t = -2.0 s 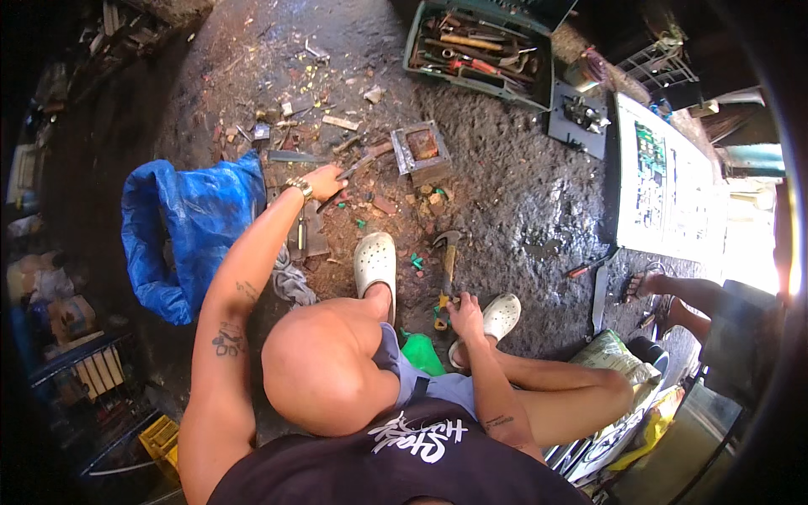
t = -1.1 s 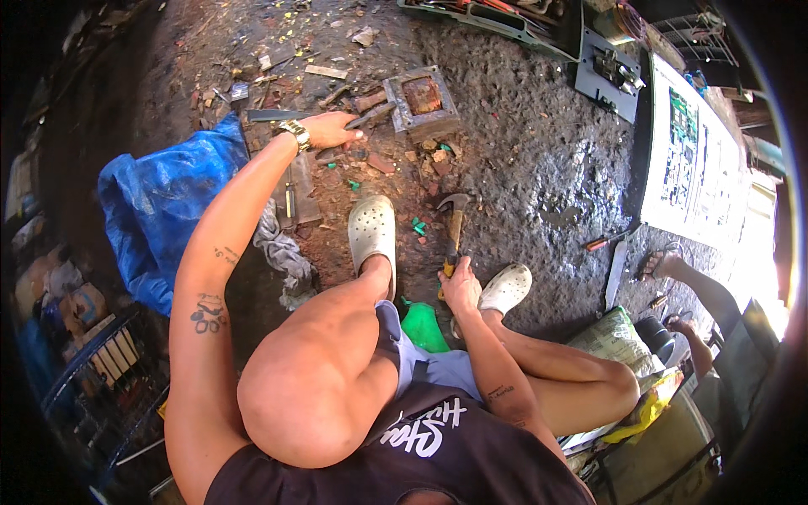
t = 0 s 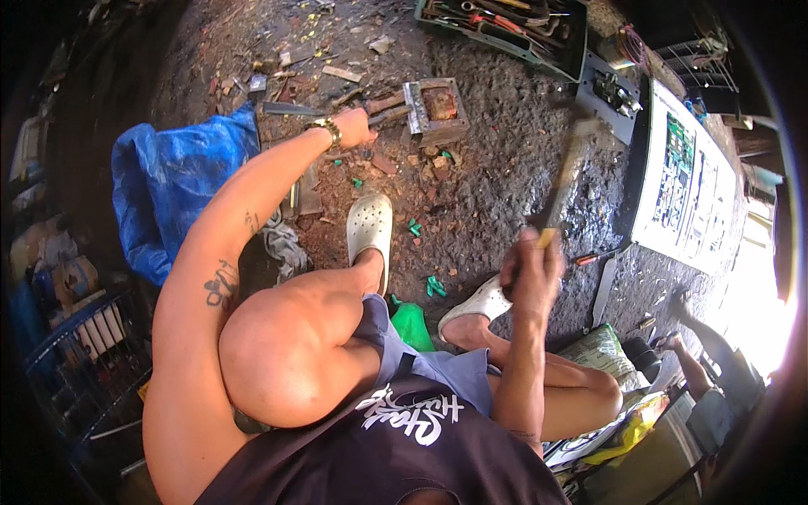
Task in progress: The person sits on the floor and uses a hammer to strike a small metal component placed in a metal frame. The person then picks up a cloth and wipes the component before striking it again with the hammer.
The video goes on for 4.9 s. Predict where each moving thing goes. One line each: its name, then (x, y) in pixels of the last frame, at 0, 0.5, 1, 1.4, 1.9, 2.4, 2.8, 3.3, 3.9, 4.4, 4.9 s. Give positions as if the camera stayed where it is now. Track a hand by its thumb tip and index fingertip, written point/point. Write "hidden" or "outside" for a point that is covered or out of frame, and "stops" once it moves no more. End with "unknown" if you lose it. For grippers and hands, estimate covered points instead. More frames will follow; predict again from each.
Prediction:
claw hammer with yellow and black grip: (563, 189) (487, 144) (428, 167) (486, 161) (472, 166) (469, 176) (448, 234) (442, 275) stops
dark metal pliers: (385, 116) (382, 121) (368, 127) (374, 119) (373, 123) (358, 136) (375, 172) (457, 216) (461, 216) (439, 216) (419, 241)
dirty grey rag: (283, 245) (283, 245) (283, 245) (283, 245) (283, 245) (283, 245) (283, 245) (283, 245) (272, 245) (164, 216) (204, 190)
left hand: (378, 139)/(355, 132) (369, 144)/(359, 142) (361, 150)/(340, 144) (368, 143)/(345, 149) (362, 133)/(356, 135) (356, 141)/(366, 149) (370, 175)/(387, 176) (313, 187)/(332, 166) (260, 258)/(243, 241) (93, 218)/(94, 182) (93, 153)/(74, 115)
right hand: (528, 229)/(524, 230) (459, 188)/(465, 197) (414, 211)/(422, 214) (467, 196)/(473, 206) (461, 201)/(467, 208) (457, 212)/(464, 219) (429, 249)/(458, 234) (441, 224)/(434, 222) (449, 226)/(438, 222) (430, 231)/(436, 226) (410, 236)/(419, 233)

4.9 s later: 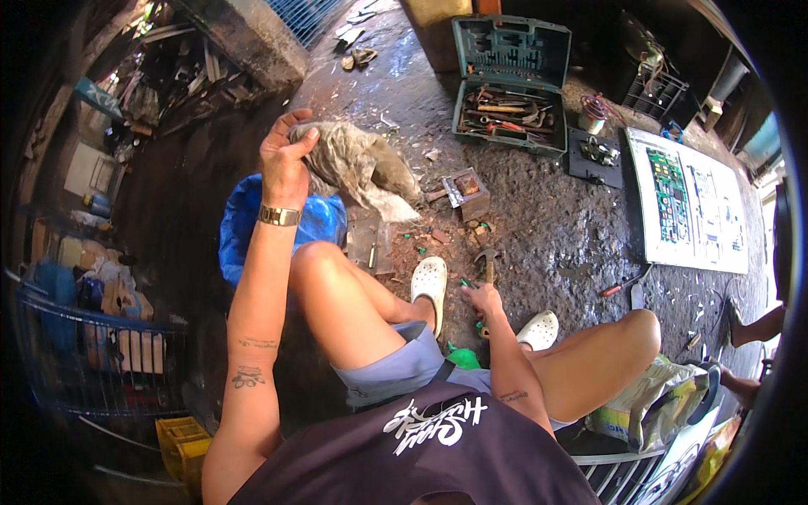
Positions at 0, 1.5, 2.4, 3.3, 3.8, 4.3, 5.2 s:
dirty grey rag: (360, 168) (431, 183) (360, 191) (472, 197) (473, 210) (458, 216) (464, 218)
left hand: (313, 129)/(306, 109) (411, 155)/(413, 145) (346, 142)/(329, 137) (453, 169)/(448, 156) (466, 159)/(475, 159) (464, 189)/(474, 177) (479, 175)/(482, 181)
right hand: (461, 286)/(469, 289) (434, 190)/(445, 183) (445, 227)/(456, 201) (501, 176)/(504, 183) (489, 227)/(489, 197) (488, 194)/(494, 192) (499, 168)/(506, 165)

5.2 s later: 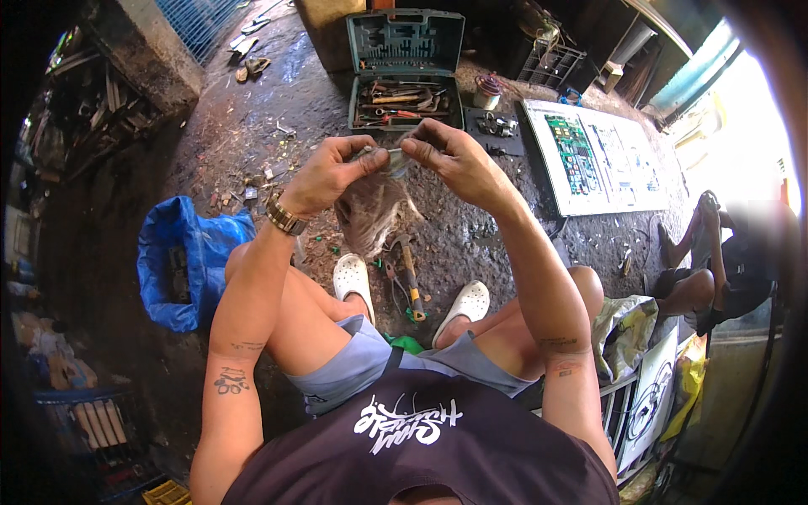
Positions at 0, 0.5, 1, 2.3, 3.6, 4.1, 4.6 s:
dirty grey rag: (375, 202) (372, 190) (378, 192) (370, 211) (397, 228) (395, 228) (389, 260)
narrow pale cloth strip: hidden hidden hidden hidden hidden (445, 198) (445, 179)
left hand: (384, 156)/(387, 163) (353, 132)/(363, 135) (353, 132)/(355, 132) (372, 171)/(379, 155) (408, 192)/(409, 180) (420, 179)/(414, 171) (427, 241)/(425, 236)
right hand: (404, 147)/(409, 144) (378, 170)/(397, 136) (420, 150)/(422, 143) (397, 175)/(402, 158) (416, 196)/(418, 192) (430, 163)/(440, 169) (448, 166)/(460, 164)

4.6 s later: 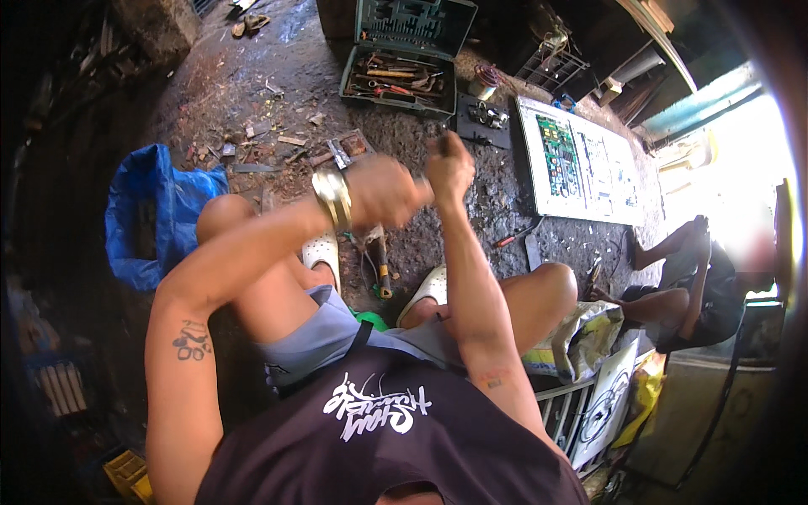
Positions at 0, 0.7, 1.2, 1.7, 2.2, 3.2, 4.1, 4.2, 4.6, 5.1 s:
dirty grey rag: (369, 230) (212, 236) (161, 301) (227, 297) stops
narrow pale cloth strip: (433, 158) (515, 174) (549, 138) (509, 192) (501, 152) (437, 179) (482, 160) (475, 161) (445, 164) (450, 180)
left hand: (410, 216)/(409, 210) (77, 231)/(77, 227) (75, 305)/(62, 293) (384, 96)/(435, 100) (485, 190)/(483, 142) (434, 174)/(460, 149) (443, 180)/(457, 172) (439, 171)/(455, 160) (426, 158)/(432, 132) (442, 188)/(447, 148)
right hand: (438, 146)/(449, 146) (552, 152)/(536, 150) (572, 107)/(552, 111) (535, 136)/(495, 135) (531, 100)/(513, 109) (463, 164)/(458, 162) (520, 152)/(516, 146) (505, 162)/(504, 155) (460, 217)/(466, 216) (450, 185)/(442, 187)

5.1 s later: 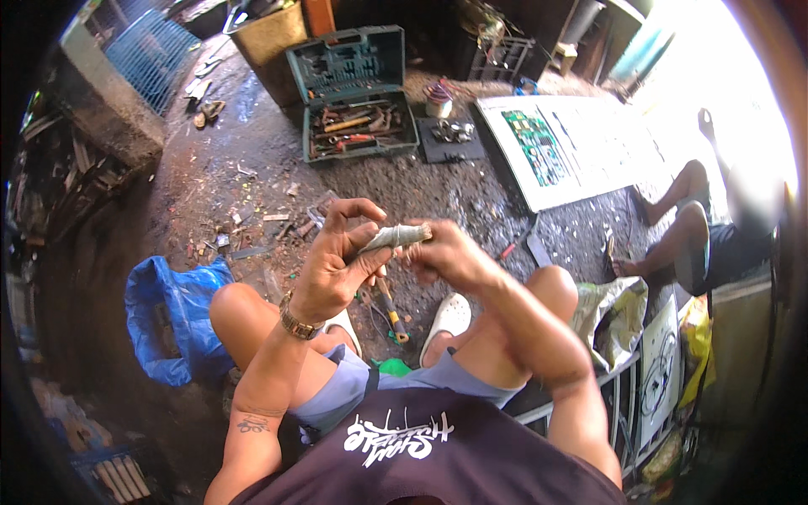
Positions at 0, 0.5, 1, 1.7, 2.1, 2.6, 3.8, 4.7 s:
narrow pale cloth strip: (396, 236) (385, 222) (394, 227) (375, 223) (384, 245) (399, 270) (407, 256) (394, 251)
left hand: (385, 251)/(378, 211) (374, 236)/(373, 198) (392, 260)/(398, 204) (383, 248)/(365, 188) (400, 267)/(384, 195) (402, 248)/(413, 233) (370, 245)/(383, 242) (376, 242)/(391, 240)
right hand: (401, 239)/(398, 241) (405, 265)/(408, 248) (419, 274)/(420, 261) (410, 256)/(395, 235) (400, 242)/(388, 228) (409, 230)/(406, 220) (453, 246)/(445, 232) (446, 275)/(428, 267)

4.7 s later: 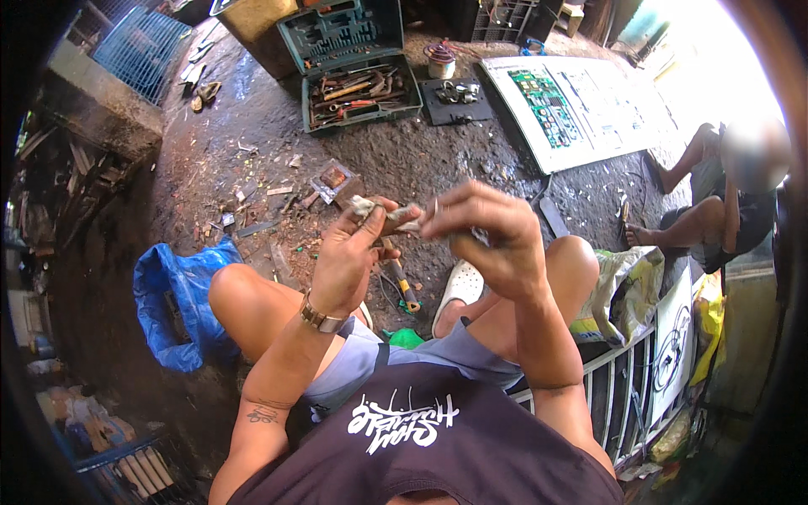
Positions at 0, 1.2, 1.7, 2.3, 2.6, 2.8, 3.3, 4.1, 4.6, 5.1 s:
narrow pale cloth strip: (394, 217) (342, 192) (345, 181) (357, 196) (374, 210) (375, 211) (377, 199) (389, 229) (382, 228) (386, 239)
left hand: (375, 208)/(391, 206) (319, 195)/(343, 181) (303, 186)/(323, 171) (312, 201)/(335, 190) (330, 216)/(356, 209) (332, 214)/(354, 204) (345, 218)/(361, 206) (338, 241)/(362, 238) (345, 231)/(361, 221) (352, 234)/(372, 230)
right hand: (451, 242)/(430, 234) (374, 211)/(381, 160) (407, 189)/(406, 176) (415, 200)/(414, 196) (410, 217)/(403, 195) (417, 208)/(406, 193) (404, 218)/(399, 208) (399, 189)/(383, 184) (415, 245)/(398, 190) (399, 249)/(380, 223)

